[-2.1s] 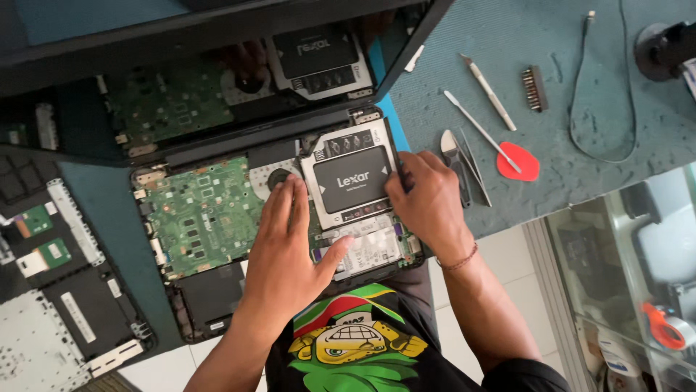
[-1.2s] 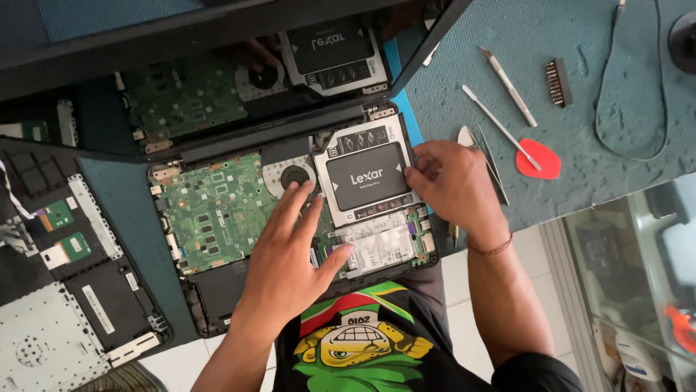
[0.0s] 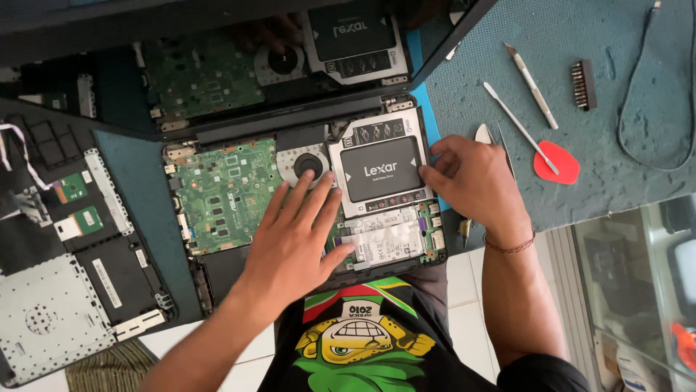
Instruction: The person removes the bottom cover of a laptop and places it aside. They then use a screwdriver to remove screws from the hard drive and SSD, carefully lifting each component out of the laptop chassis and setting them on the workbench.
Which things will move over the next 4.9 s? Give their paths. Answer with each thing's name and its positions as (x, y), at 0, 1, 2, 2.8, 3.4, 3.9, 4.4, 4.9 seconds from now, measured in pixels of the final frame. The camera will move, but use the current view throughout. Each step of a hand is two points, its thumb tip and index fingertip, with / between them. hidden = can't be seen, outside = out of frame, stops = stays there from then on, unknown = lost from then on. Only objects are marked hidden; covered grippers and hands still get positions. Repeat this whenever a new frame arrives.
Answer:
Lexar SSD in silver caddy: (381, 167) (381, 167) (391, 164) (422, 156) (437, 154) (502, 136) (451, 196) (423, 186)
left hand: (354, 245)/(338, 191) (354, 251)/(340, 188) (366, 255)/(352, 186) (391, 230)/(374, 181) (439, 217)/(413, 172) (500, 227)/(499, 177) (418, 226)/(429, 232) (376, 215)/(362, 167)
right hand: (426, 169)/(434, 159) (429, 171)/(432, 157) (439, 170)/(443, 150) (470, 160)/(468, 150) (477, 150)/(480, 148) (509, 134)/(509, 126) (498, 177)/(487, 158) (477, 193)/(483, 170)

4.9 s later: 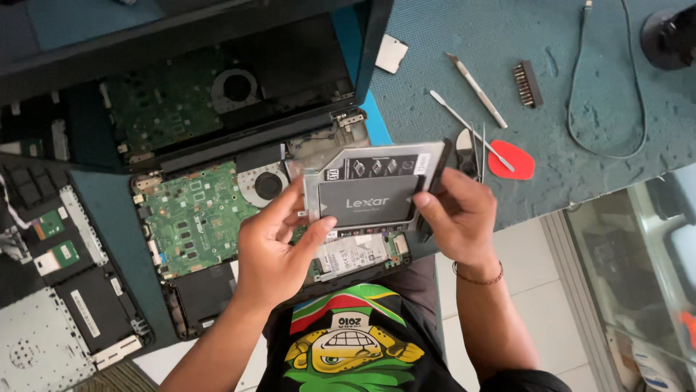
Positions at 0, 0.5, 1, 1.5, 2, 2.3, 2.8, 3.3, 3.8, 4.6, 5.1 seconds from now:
Lexar SSD in silver caddy: (369, 194) (399, 175) (454, 87) (414, 41) (414, 62) stops
left hand: (321, 225)/(304, 182) (370, 214)/(344, 154) (427, 165)/(434, 111) (419, 87)/(419, 90) (412, 146)/(406, 153) (358, 231)/(335, 236) (311, 294)/(290, 266) (304, 280)/(287, 263) (304, 274)/(288, 259) (287, 275)/(277, 242) (278, 276)/(280, 262)
right hand: (425, 196)/(429, 174) (447, 175)/(463, 145) (502, 68)/(508, 46) (441, 12)/outside (459, 56)/(463, 29) (422, 166)/(428, 165) (399, 216)/(399, 206) (397, 221)/(395, 213) (372, 228)/(367, 223) (381, 218)/(380, 215) (388, 218)/(383, 211)

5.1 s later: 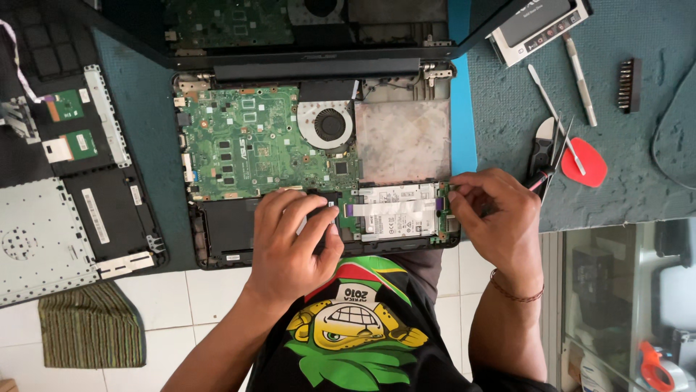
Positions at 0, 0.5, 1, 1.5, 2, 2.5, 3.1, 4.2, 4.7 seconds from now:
white ribbon cable with purple ends: (396, 207) (396, 207) (396, 207) (396, 207) (396, 207) (396, 207) (396, 207) (416, 206) (416, 206)
left hand: (330, 225)/(336, 211) (352, 223)/(350, 210) (360, 222)/(356, 204) (361, 220)/(355, 204) (357, 216)/(356, 204) (356, 217)/(356, 206) (387, 220)/(384, 203) (416, 212)/(413, 202) (418, 212)/(412, 203)
right hand: (456, 191)/(455, 183) (455, 191)/(452, 181) (471, 190)/(457, 185) (448, 201)/(453, 188) (447, 201)/(452, 190) (464, 197)/(457, 189) (457, 211)/(456, 195) (445, 206)/(454, 203) (444, 206)/(451, 205)

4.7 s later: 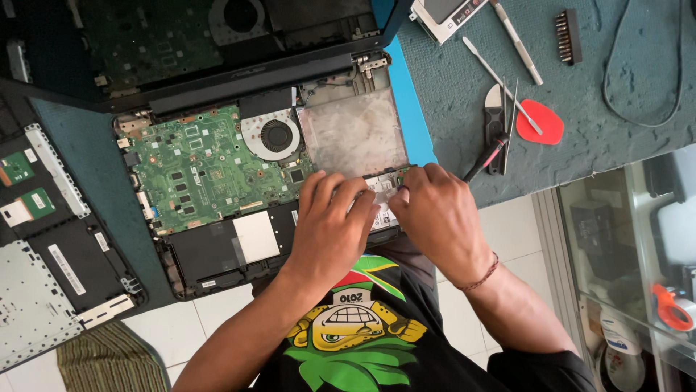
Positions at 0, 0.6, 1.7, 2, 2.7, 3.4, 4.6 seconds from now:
white ribbon cable with purple ends: (381, 197) (378, 195) (304, 216) (336, 203) (376, 205) (370, 203) (365, 197)
left hand: (377, 203)/(369, 196) (385, 203)/(379, 193) (293, 216)/(256, 179) (338, 212)/(323, 171) (384, 211)/(379, 190) (374, 213)/(368, 193) (365, 208)/(358, 189)
right hand: (406, 192)/(412, 190) (413, 203)/(405, 185) (439, 178)/(426, 168) (428, 183)/(414, 172) (404, 192)/(416, 193) (417, 189)/(408, 180) (413, 191)/(414, 171)

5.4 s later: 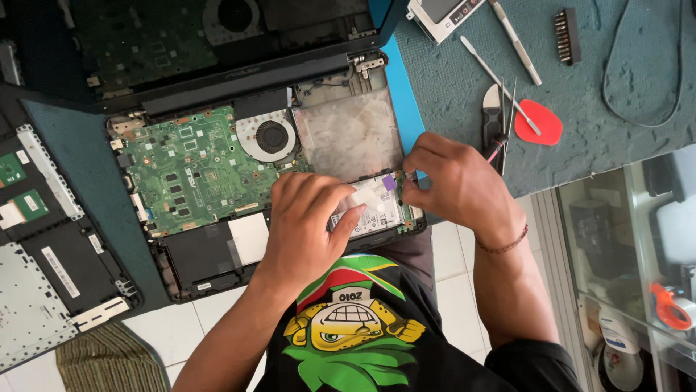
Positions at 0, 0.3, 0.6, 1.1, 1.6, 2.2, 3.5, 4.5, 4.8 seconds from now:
white ribbon cable with purple ends: (362, 195) (364, 194) (365, 194) (364, 193) (364, 193) (369, 196) (384, 196) (308, 216) (308, 216)
left hand: (363, 210)/(353, 192) (363, 208)/(354, 191) (365, 208)/(354, 192) (365, 207)/(355, 191) (365, 202)/(355, 187) (383, 209)/(377, 191) (390, 203)/(397, 170) (394, 193)/(396, 168) (393, 196)/(396, 169)
right hand: (406, 175)/(409, 173) (409, 177)/(413, 173) (406, 178)/(408, 173) (409, 181)/(398, 172) (413, 175)/(399, 169) (415, 185)/(409, 165) (408, 214)/(418, 200) (408, 216)/(421, 202) (408, 205)/(424, 197)

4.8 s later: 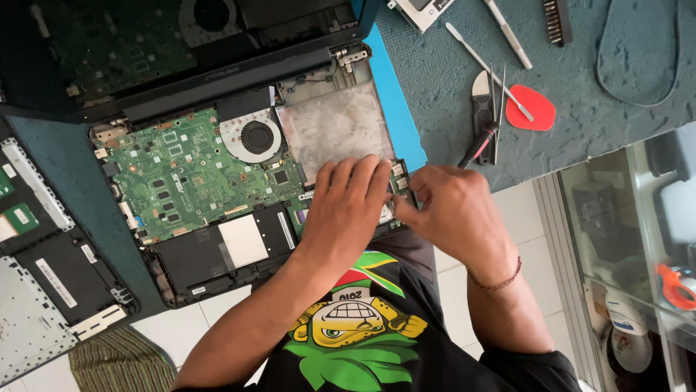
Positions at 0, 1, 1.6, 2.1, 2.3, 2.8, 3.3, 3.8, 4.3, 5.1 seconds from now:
metal tweezers: (497, 114) (508, 109) (502, 129) (449, 195) (458, 186) (480, 202) (542, 221) (478, 218) (468, 212) (464, 208)
black and red screwdriver: (475, 150) (475, 150) (467, 140) (446, 148) stops
left hand: (385, 192)/(386, 164) (448, 207)/(465, 183) (468, 199)/(463, 164) (389, 194)/(393, 193) (387, 203)/(384, 202) (367, 176)/(355, 182) (472, 170)/(469, 136) (395, 203)/(389, 173) (391, 209)/(387, 171) (394, 211)/(397, 165)
right hand: (401, 199)/(417, 191) (494, 153)/(490, 143) (501, 170)/(507, 154) (479, 195)/(476, 191) (462, 195)/(454, 178) (487, 197)/(479, 188) (544, 214)/(534, 211) (476, 211)/(485, 212) (469, 205)/(477, 207) (468, 200)/(479, 199)

